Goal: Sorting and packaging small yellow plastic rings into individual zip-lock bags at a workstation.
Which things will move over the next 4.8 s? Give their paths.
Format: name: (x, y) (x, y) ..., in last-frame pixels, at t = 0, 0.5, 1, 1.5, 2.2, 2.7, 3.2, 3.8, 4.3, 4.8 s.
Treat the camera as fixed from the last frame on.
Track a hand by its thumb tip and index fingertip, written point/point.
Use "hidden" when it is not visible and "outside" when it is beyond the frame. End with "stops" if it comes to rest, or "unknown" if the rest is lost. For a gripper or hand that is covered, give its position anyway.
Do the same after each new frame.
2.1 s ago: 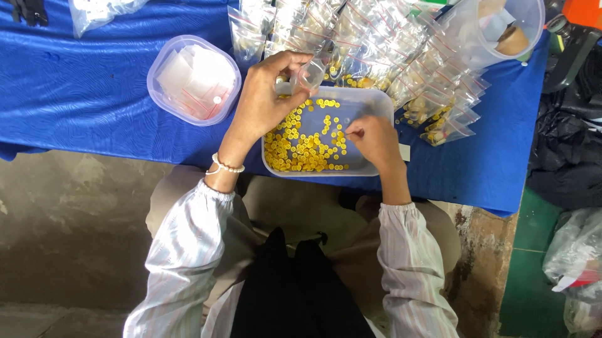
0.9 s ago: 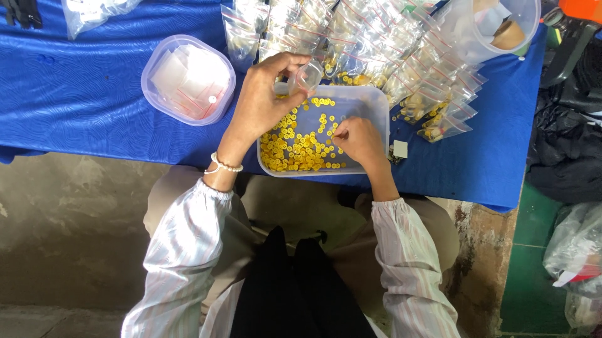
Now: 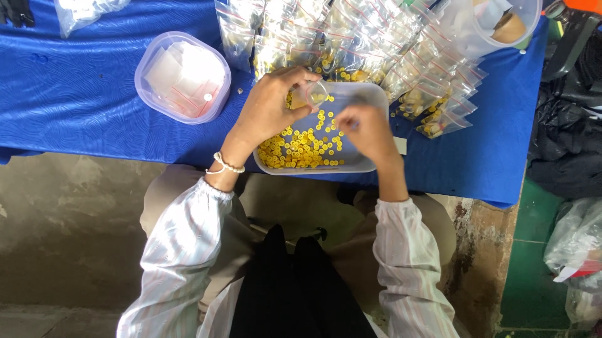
right hand: (337, 123)/(331, 123) (330, 141)/(327, 140) (330, 145)/(327, 141) (329, 145)/(328, 142) (325, 143)/(328, 143) (314, 139)/(305, 136) (310, 141)/(310, 140) (335, 103)/(335, 97) (314, 150)/(312, 145) (318, 152)/(315, 146)

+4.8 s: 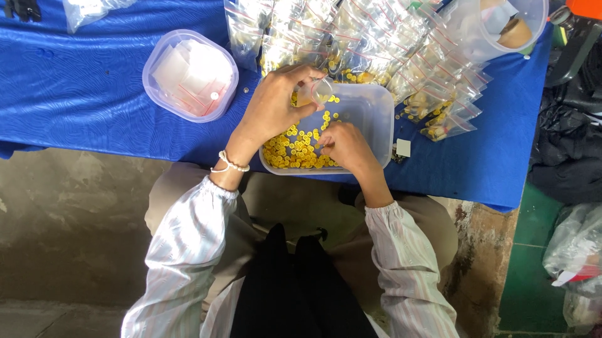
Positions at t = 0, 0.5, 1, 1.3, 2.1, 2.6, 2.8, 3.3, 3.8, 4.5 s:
small clear zip-lock bag: (315, 93) (315, 93) (316, 93) (316, 94) (317, 95) (322, 103) (328, 105) (352, 114) (348, 100) (356, 61)
left hand: (310, 108)/(323, 80) (312, 108)/(322, 80) (312, 108)/(323, 80) (311, 108)/(324, 80) (322, 107)/(325, 82) (322, 116)/(334, 91) (335, 115)/(337, 92) (342, 122)/(344, 116) (351, 122)/(358, 105) (263, 57)/(275, 45)
right hand: (322, 153)/(319, 147) (336, 144)/(332, 139) (333, 145)/(331, 141) (325, 149)/(323, 145) (325, 144)/(323, 148) (339, 108)/(338, 100) (325, 113)/(335, 101) (373, 95)/(366, 97) (360, 87)/(355, 83) (362, 55)/(369, 38)

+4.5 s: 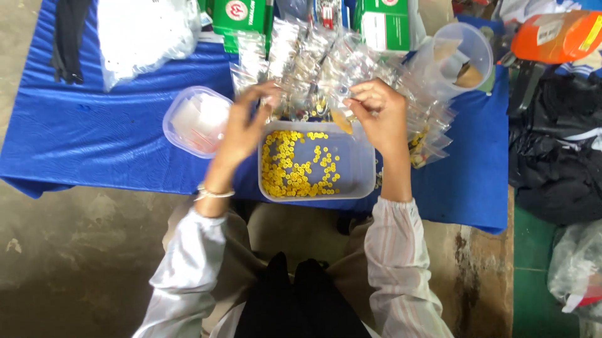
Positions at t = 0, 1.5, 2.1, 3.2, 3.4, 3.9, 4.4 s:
small clear zip-lock bag: (342, 105) (273, 113) stops
small clear zip-lock bag: hidden hidden (327, 126) (325, 140) (327, 134) (327, 124) (329, 134)
left hand: (269, 103)/(278, 94) (212, 113)/(210, 108) (327, 116)/(339, 108) (323, 145)/(327, 144) (323, 139)/(327, 138) (327, 141)/(325, 141) (304, 135)/(309, 129)
right hand: (348, 100)/(352, 88) (323, 160)/(320, 153) (329, 135)/(326, 132) (329, 132)/(337, 124) (328, 132)/(335, 120) (333, 138)/(327, 130) (348, 140)/(342, 136)

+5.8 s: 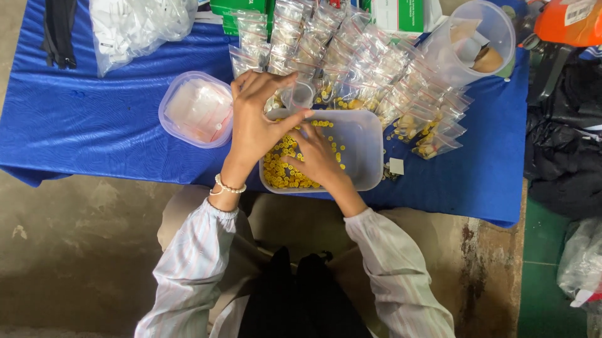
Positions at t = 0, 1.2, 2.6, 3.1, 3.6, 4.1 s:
small clear zip-lock bag: (293, 97) (301, 110) (302, 123) (292, 114) stops
left hand: (308, 112)/(296, 76) (311, 125)/(307, 89) (306, 139)/(307, 114) (299, 128)/(300, 98) stops
right hand: (283, 156)/(285, 132) (301, 153)/(299, 149) (319, 122)/(320, 111) (292, 159)/(282, 152) (290, 161)/(291, 161) (301, 154)/(300, 153)

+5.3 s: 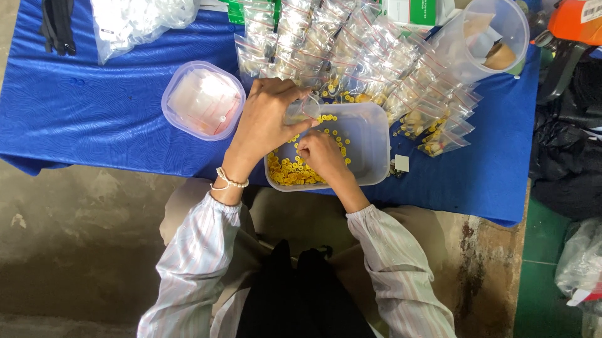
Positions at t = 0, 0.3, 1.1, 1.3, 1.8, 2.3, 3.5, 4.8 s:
left hand: (307, 123)/(309, 95) (309, 124)/(311, 96) (312, 125)/(315, 98) (312, 126)/(315, 100) (311, 125)/(311, 102) (311, 126)/(314, 101) (316, 131)/(319, 106) (315, 129)/(318, 106)
right hand: (303, 153)/(301, 154) (300, 156)/(298, 156) (329, 125)/(325, 125) (308, 159)/(306, 158) (308, 159)/(309, 163) (308, 169)/(308, 171) (317, 163)/(315, 169) (309, 170)/(306, 170)

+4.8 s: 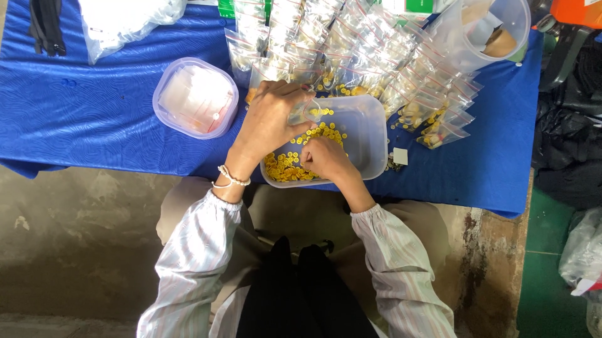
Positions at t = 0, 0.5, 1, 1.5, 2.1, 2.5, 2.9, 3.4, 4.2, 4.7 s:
right hand: (306, 165)/(303, 165) (310, 166)/(306, 164) (304, 168)/(305, 166) (323, 145)/(321, 141) (324, 120)/(327, 108) (328, 138)/(324, 140) (318, 136)/(317, 127) (327, 131)/(326, 127) (316, 136)/(316, 132) (317, 137)/(314, 137)

